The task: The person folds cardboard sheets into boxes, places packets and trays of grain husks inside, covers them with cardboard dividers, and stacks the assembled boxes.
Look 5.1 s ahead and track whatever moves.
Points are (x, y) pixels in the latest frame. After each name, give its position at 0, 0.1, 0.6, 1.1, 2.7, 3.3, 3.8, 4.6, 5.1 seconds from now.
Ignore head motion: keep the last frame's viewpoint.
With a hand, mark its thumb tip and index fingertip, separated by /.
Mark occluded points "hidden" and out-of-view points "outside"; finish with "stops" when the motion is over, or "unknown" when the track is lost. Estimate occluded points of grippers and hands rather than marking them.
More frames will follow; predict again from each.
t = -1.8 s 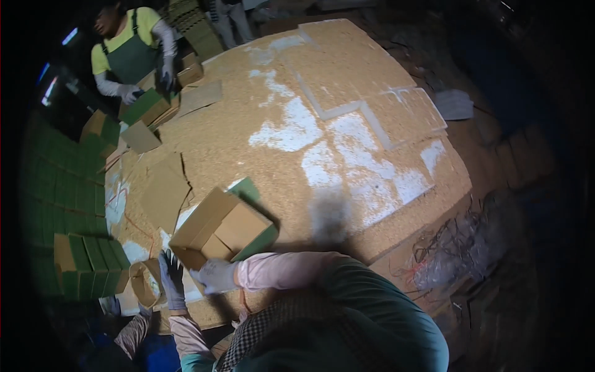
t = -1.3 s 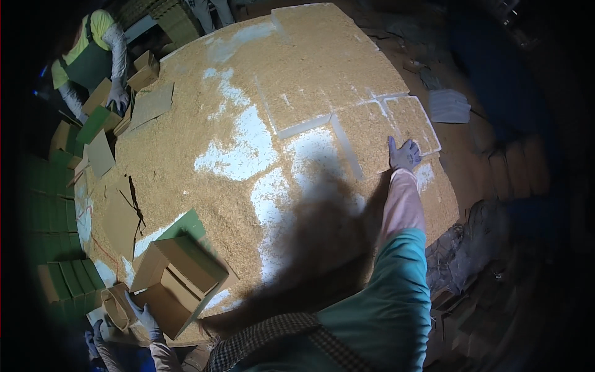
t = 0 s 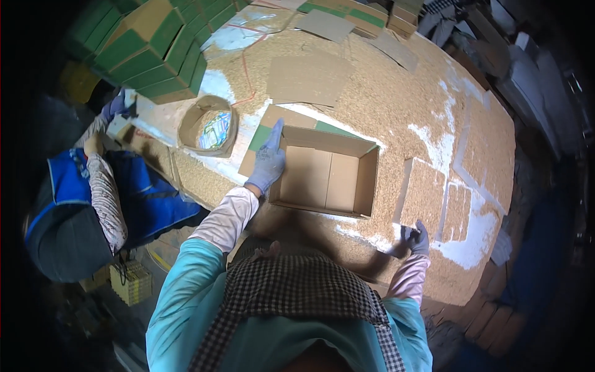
green and brown cardboard box: (324, 175) (316, 176) (310, 176) (295, 183) (310, 177) (292, 175) outside (115, 28) (115, 28)
green and brown cardboard box: (297, 130) (297, 130) (297, 130) (297, 130) (297, 130) (297, 130) (297, 130) (295, 151) (302, 155)
white foam tray of grain husks: (421, 195) (415, 196) (426, 176) (327, 170) hidden hidden hidden hidden hidden
brown cardboard divider sheet: (310, 79) (310, 79) (310, 79) (310, 79) (326, 167) hidden hidden hidden hidden
left hand: (279, 148)/(281, 118) (270, 153)/(268, 122) (288, 138)/(278, 118) (296, 137)/(292, 120) (304, 192)/(305, 182) (289, 178)/(276, 158) (105, 65)/(98, 71) (257, 187)/(262, 157) (258, 193)/(250, 156)
right hand: (420, 221)/(413, 222) (418, 221)/(410, 220) (454, 206)/(440, 195) (369, 171)/(376, 145) (326, 210)/(326, 196) (347, 181)/(353, 167) outside (328, 204)/(364, 186) (329, 216)/(359, 195)

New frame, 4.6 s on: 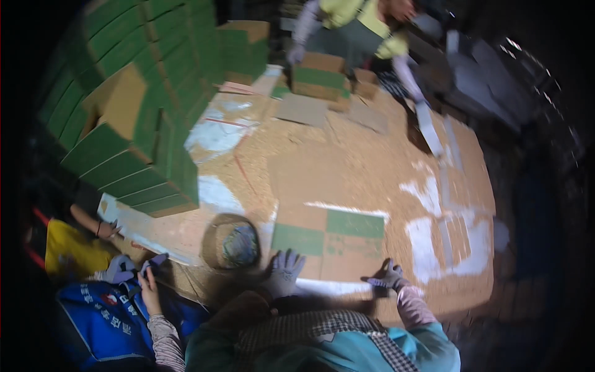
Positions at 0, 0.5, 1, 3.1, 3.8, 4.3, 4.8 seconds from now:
green and brown cardboard box: (327, 244) (324, 241) (347, 252) (327, 269) (330, 251) (328, 268) (344, 270)
white foam tray of grain husks: (456, 239) (456, 239) (456, 239) (439, 243) (380, 254) (349, 262) (337, 265)
left hand: (301, 283)/(299, 256) (294, 286)/(278, 253) (304, 260)/(296, 238) (286, 270)/(275, 240) (309, 239)/(302, 220) (287, 237)/(286, 233) (245, 248)/(237, 245)
right hand: (363, 278)/(386, 253) (363, 287)/(383, 261) (411, 257)/(415, 236) (446, 261)/(440, 263) (425, 251)/(419, 243) (390, 262)/(384, 240) (357, 217)/(359, 213)

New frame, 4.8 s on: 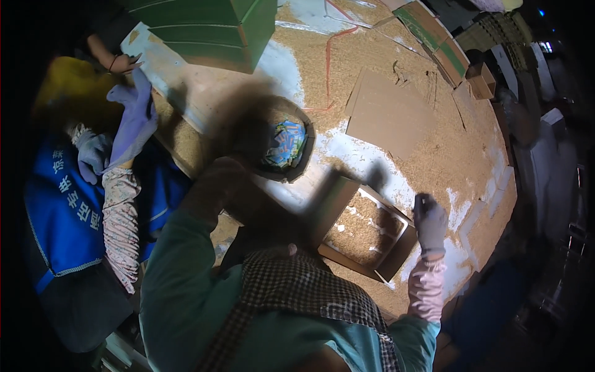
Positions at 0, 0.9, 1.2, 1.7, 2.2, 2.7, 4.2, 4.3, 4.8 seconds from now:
green and brown cardboard box: (367, 232) (367, 232) (367, 232) (372, 228) (361, 221) outside hidden hidden hidden
brown cardboard divider sheet: (390, 113) (464, 209) (395, 241) (374, 227) hidden hidden hidden hidden hidden
small blue and white packet: hidden (267, 137) (354, 245) hidden hidden hidden hidden hidden hidden
left hand: (275, 147)/(268, 139) (268, 133)/(265, 132) (346, 234)/(352, 226) (344, 228)/(358, 214) (341, 218)/(336, 188) unknown
right hand: (412, 199)/(415, 195) (458, 235)/(457, 224) (388, 265)/(389, 257) (359, 248)/(365, 233) (372, 239)/(394, 223) (539, 108)/(503, 44) (366, 231)/(382, 222) (366, 245)/(381, 236) (437, 291)/(442, 289)

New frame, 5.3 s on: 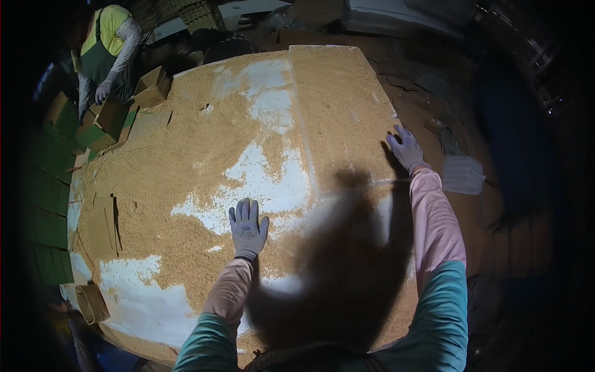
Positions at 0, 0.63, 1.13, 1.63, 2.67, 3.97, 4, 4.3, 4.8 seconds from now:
white foam tray of grain husks: (353, 158) (349, 175) (342, 144) (259, 191) (307, 258) (150, 303) stops
white foam tray of grain husks: hidden hidden hidden hidden (347, 219) (190, 286) stops
group of husk-covered foam trays: (339, 107) (332, 105) (314, 98) (219, 154) (160, 202) (165, 178) (169, 178) (186, 171) (150, 183)
left hand: (267, 219)/(255, 202) (264, 229)/(251, 213) (276, 227)/(257, 203) (260, 249)/(249, 236) (278, 289)/(263, 272) (138, 276)/(128, 265) (139, 276)/(130, 265) (139, 279)/(129, 267) (139, 270)/(132, 261)
right hand: (389, 138)/(397, 127) (323, 77)/(332, 70) (320, 90)/(326, 83) (246, 138)/(257, 125) (369, 228)/(389, 214) (160, 176)/(173, 146) (162, 166)/(175, 138) (171, 116)/(185, 103) (101, 244)/(113, 230)

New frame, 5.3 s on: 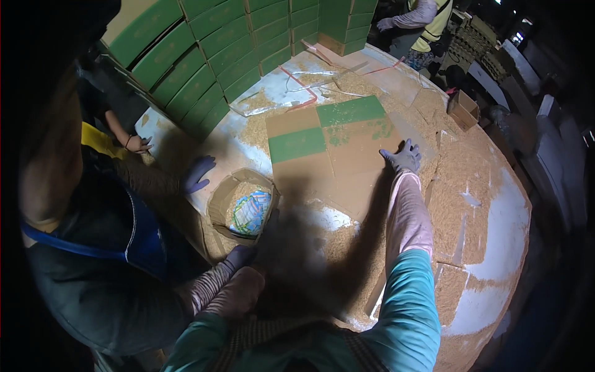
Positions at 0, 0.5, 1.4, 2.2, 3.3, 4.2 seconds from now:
green and brown cardboard box: (333, 149) (327, 142) (308, 247) (308, 247) (322, 258) (328, 273)
stack of flattened green and brown boxes: (333, 153) (332, 146) (322, 271) stops
left hand: (271, 231)/(276, 220) (282, 172)/(278, 167) (281, 101)/(268, 99) (272, 125)/(273, 126) (265, 272)/(266, 248) (321, 274)/(300, 228)
right hand: (382, 153)/(416, 141) (386, 152)/(397, 151) unknown

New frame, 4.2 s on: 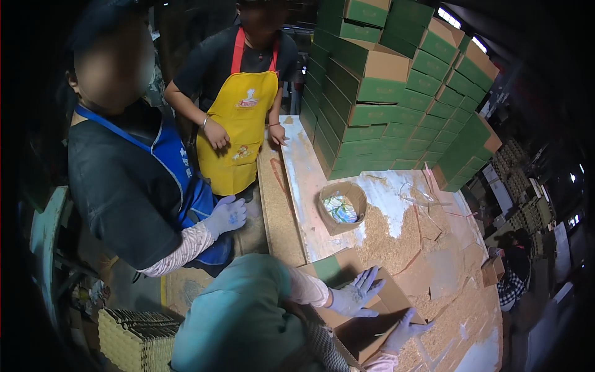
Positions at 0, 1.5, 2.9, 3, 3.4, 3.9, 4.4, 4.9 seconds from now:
green and brown cardboard box: (367, 316) (345, 291) (351, 315) (354, 291) (359, 304) (359, 304) (359, 304) (354, 306)
white foam tray of grain husks: hidden (400, 364) (370, 304) (363, 305) (355, 304) (355, 304) (355, 304) hidden
brown cardboard divider sheet: (405, 280) (405, 280) (405, 280) (405, 280) (405, 280) (410, 289) (450, 316) (359, 307)
small blue and white packet: hidden hidden hidden hidden hidden (367, 203) (369, 296) hidden
left hand: (379, 308)/(386, 275) (324, 252)/(338, 240) (352, 268)/(358, 264) (362, 245)/(363, 245) (346, 213)/(341, 209) (359, 207)/(358, 212) (368, 258)/(379, 251) (352, 282)/(366, 272)
right hand: (417, 313)/(437, 325) (385, 370)/(383, 371) (389, 323)/(404, 318) (378, 330)/(393, 328) (389, 315)/(393, 321) (415, 299)/(423, 293) (430, 349)/(438, 333) (374, 340)/(389, 332)

